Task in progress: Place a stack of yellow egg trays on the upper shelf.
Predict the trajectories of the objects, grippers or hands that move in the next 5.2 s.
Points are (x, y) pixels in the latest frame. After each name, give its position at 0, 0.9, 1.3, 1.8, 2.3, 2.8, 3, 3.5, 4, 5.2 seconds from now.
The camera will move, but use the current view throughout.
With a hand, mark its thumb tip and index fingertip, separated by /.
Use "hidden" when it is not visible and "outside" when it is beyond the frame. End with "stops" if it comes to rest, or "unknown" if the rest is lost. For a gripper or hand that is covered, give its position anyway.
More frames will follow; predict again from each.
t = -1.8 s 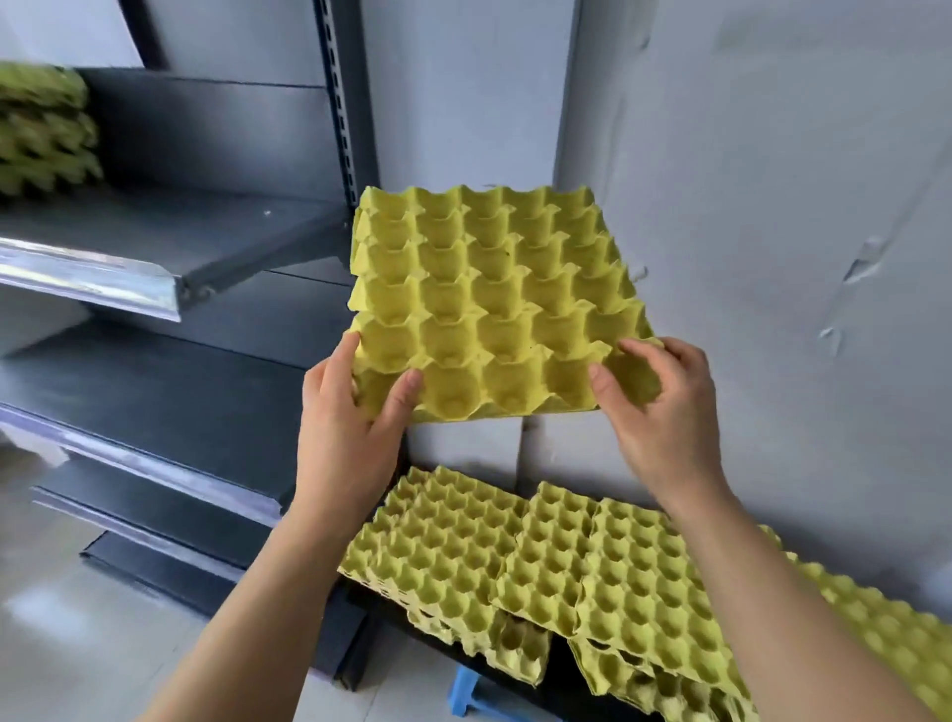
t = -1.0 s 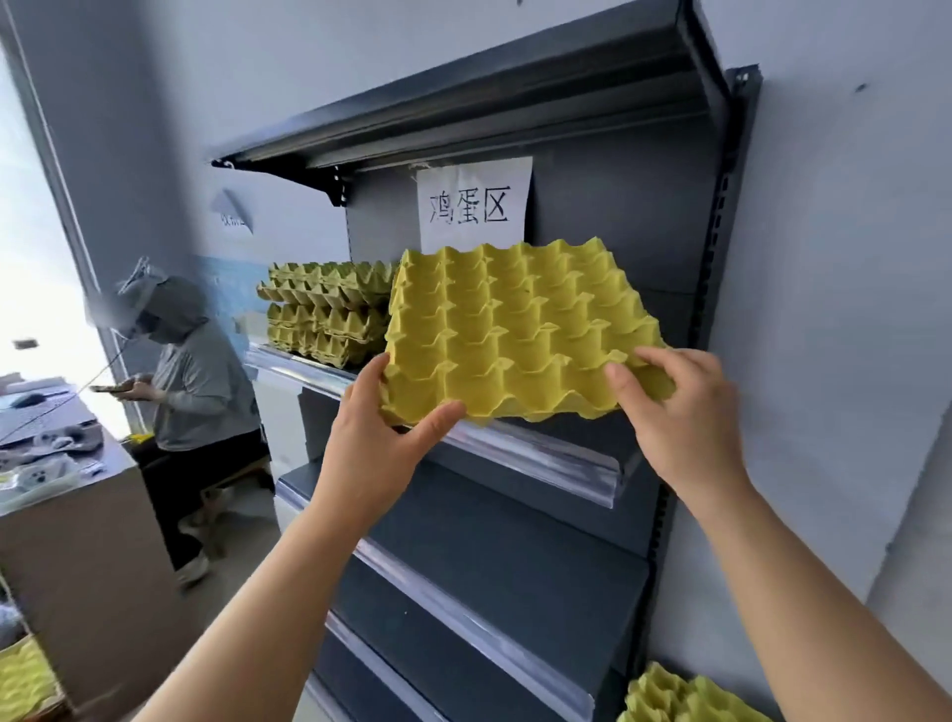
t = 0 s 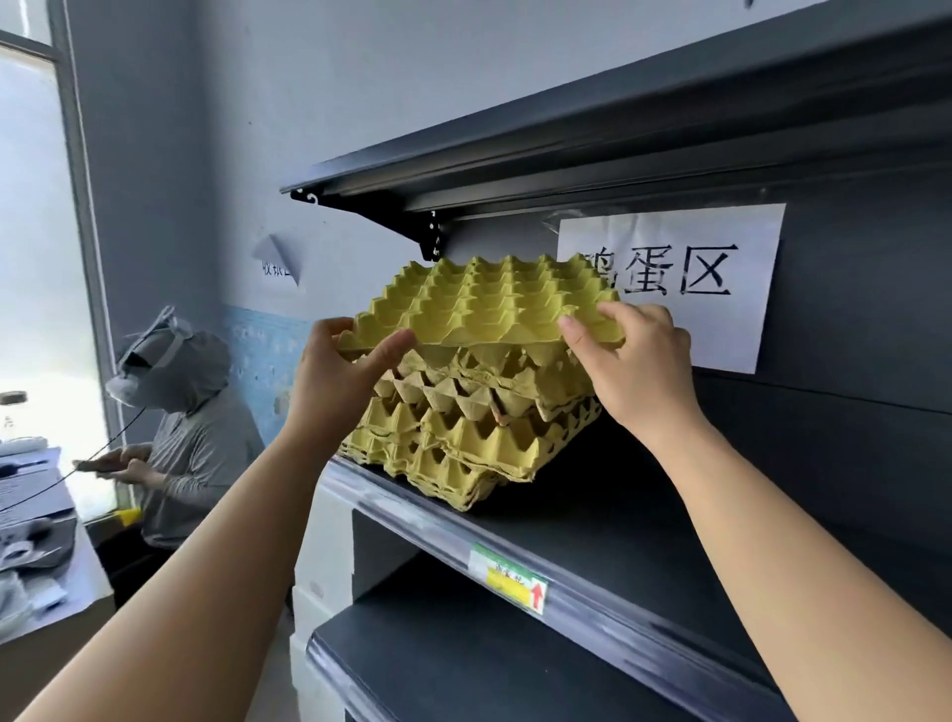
yellow egg tray stack: (483, 310) (481, 340) (492, 344) (469, 336) stops
left hand: (410, 334)/(358, 323) (371, 312)/(372, 325) (380, 333)/(367, 305) (603, 563)/(605, 508) unknown
right hand: (566, 319)/(596, 308) (467, 325)/(513, 325) (469, 342)/(510, 314) (743, 613)/(785, 569) unknown

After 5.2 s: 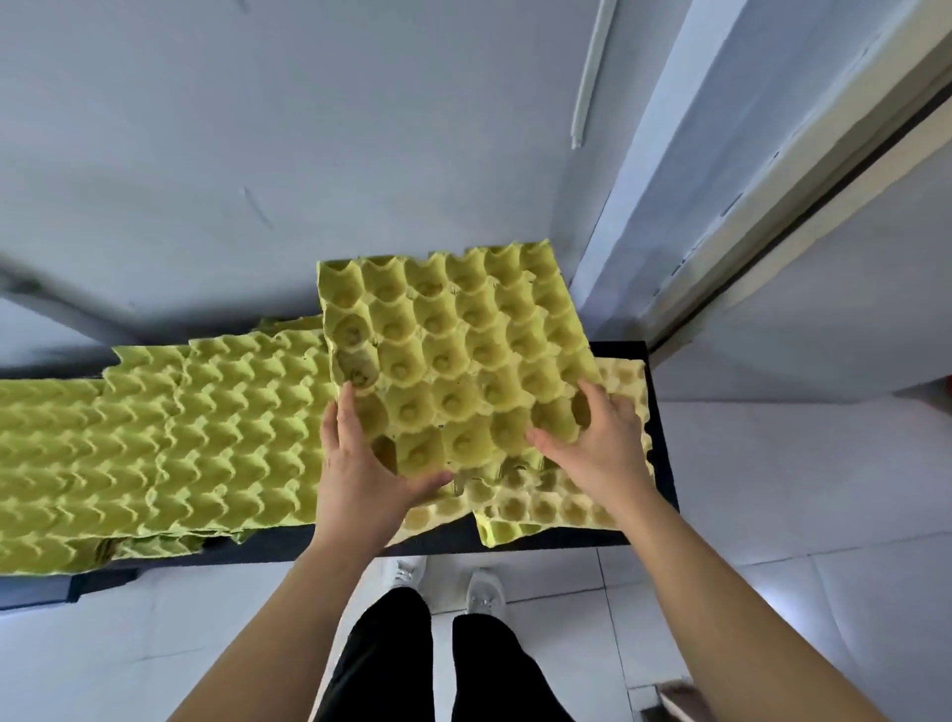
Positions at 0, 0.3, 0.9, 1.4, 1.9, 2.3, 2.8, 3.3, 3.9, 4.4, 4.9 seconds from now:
yellow egg tray stack: (454, 357) (322, 293) outside hidden hidden hidden outside outside outside stops
left hand: (454, 477)/(349, 379) (293, 455)/(91, 351) unknown
right hand: (525, 428)/(578, 378) (407, 364)/(470, 293) outside unknown

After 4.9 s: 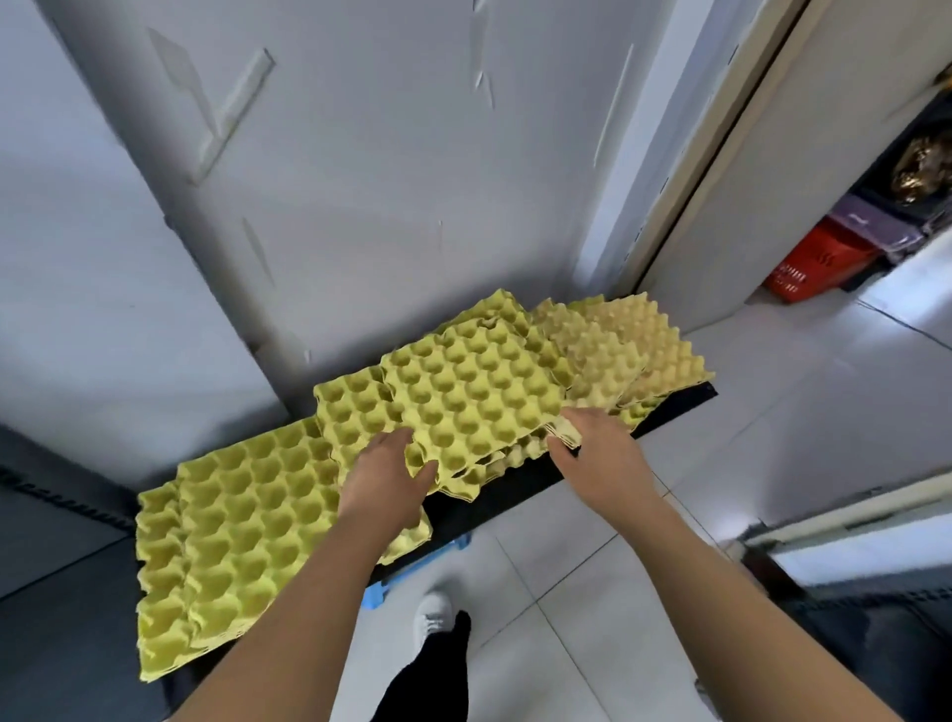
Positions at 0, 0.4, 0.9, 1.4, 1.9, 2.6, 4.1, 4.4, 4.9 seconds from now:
yellow egg tray stack: (473, 392) (473, 392) (476, 385) (462, 345) (298, 243) hidden hidden hidden hidden
left hand: (433, 459)/(408, 425) (452, 436)/(415, 418) (470, 442)/(413, 426) (455, 402)/(391, 394) (297, 347)/(204, 344) unknown
right hand: (550, 431)/(563, 403) (545, 392)/(560, 372) (537, 400)/(548, 372) (533, 355)/(539, 322) (449, 257)/(437, 203) unknown

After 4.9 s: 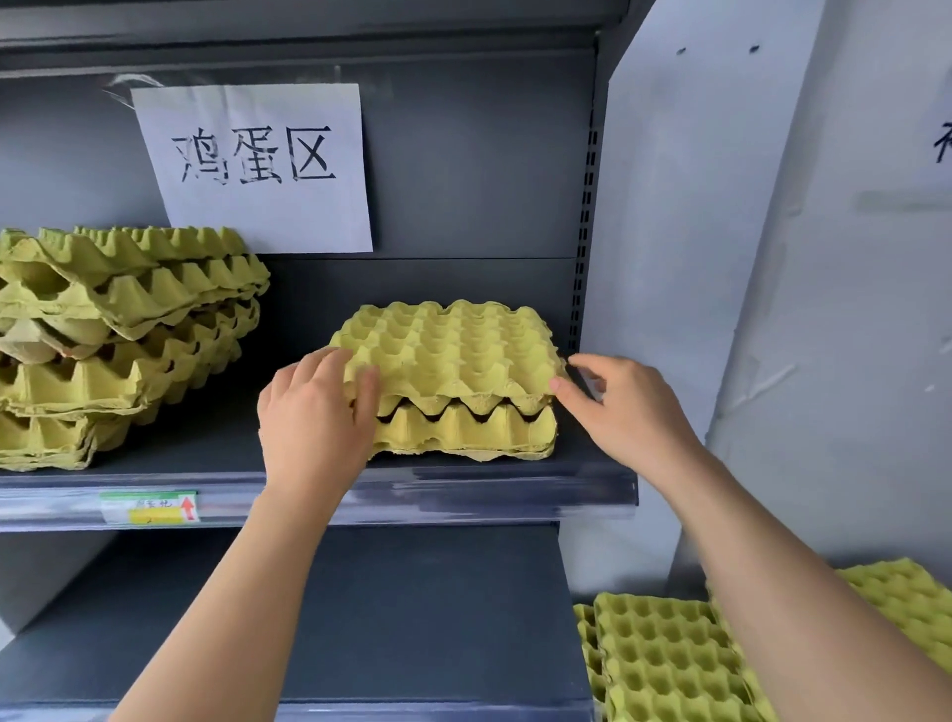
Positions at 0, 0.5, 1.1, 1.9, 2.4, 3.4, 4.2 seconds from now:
yellow egg tray stack: (814, 641) (814, 641) (814, 641) (802, 650) (805, 657) (785, 512) (626, 300)
left hand: (365, 370)/(347, 361) (723, 501)/(697, 483) (847, 617)/(826, 599) (806, 706)/(741, 656) (817, 704)/(742, 667) (890, 546)/(788, 512) (829, 425)/(652, 337)
right hand: (552, 377)/(565, 357) (833, 519)/(828, 496) outside/(944, 598) (893, 699)/(899, 673) (897, 698)/(906, 666) outside/(948, 513) (927, 372)/(905, 330)

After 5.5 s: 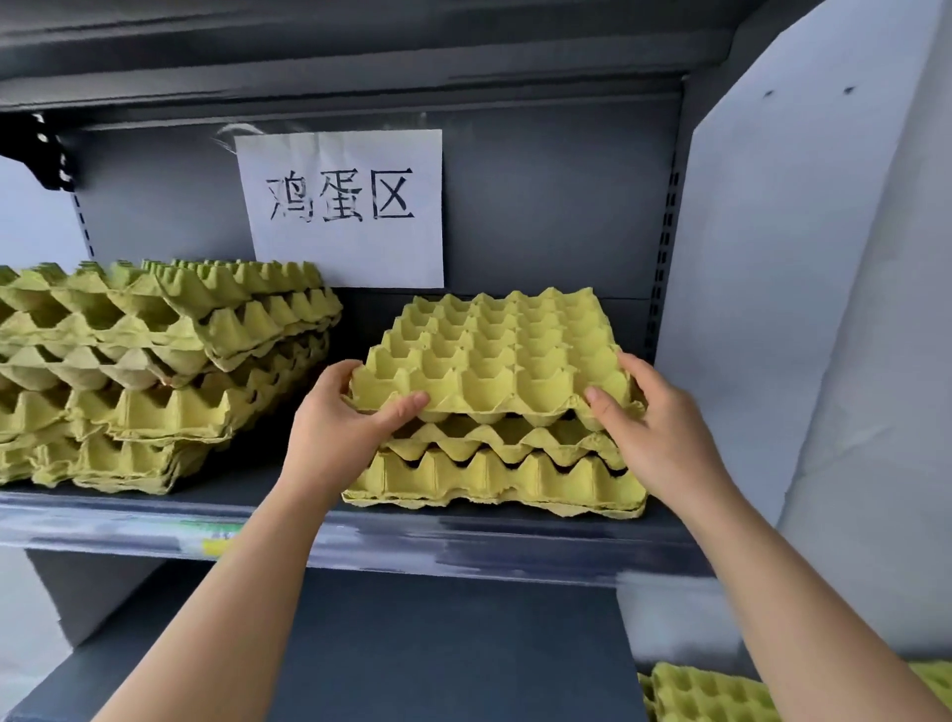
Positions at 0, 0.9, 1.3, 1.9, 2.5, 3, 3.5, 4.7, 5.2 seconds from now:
yellow egg tray stack: (494, 357) (513, 364) stops
left hand: (428, 394)/(364, 351) (562, 442)/(536, 405) outside outside outside outside outside outside outside/(932, 473)
right hand: (588, 388)/(614, 347) (720, 459)/(734, 419) outside outside outside outside outside outside outside

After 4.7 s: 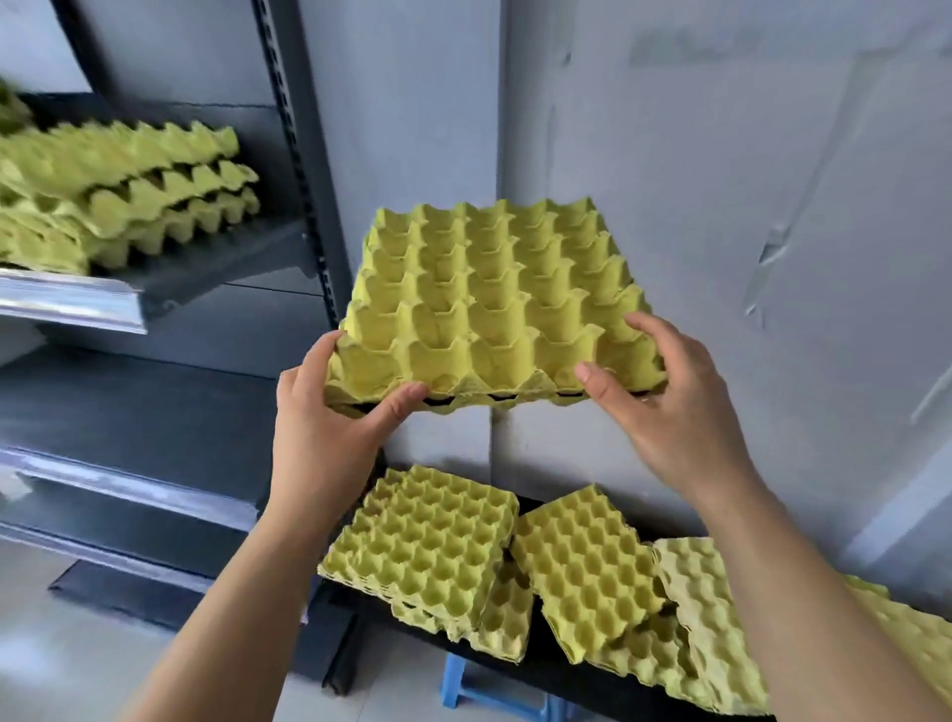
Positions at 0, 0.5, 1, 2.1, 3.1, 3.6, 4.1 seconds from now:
yellow egg tray stack: (491, 305) (70, 135) outside (39, 125) (74, 133) hidden hidden
left hand: (419, 387)/(360, 330) outside outside outside (233, 418)/(245, 384) (509, 551)/(521, 524) (678, 554)/(677, 539)
right hand: (584, 368)/(622, 309) (101, 186)/(209, 136) outside/(75, 45) outside/(74, 109) (283, 444)/(330, 422) (603, 621)/(642, 609) (783, 615)/(806, 611)

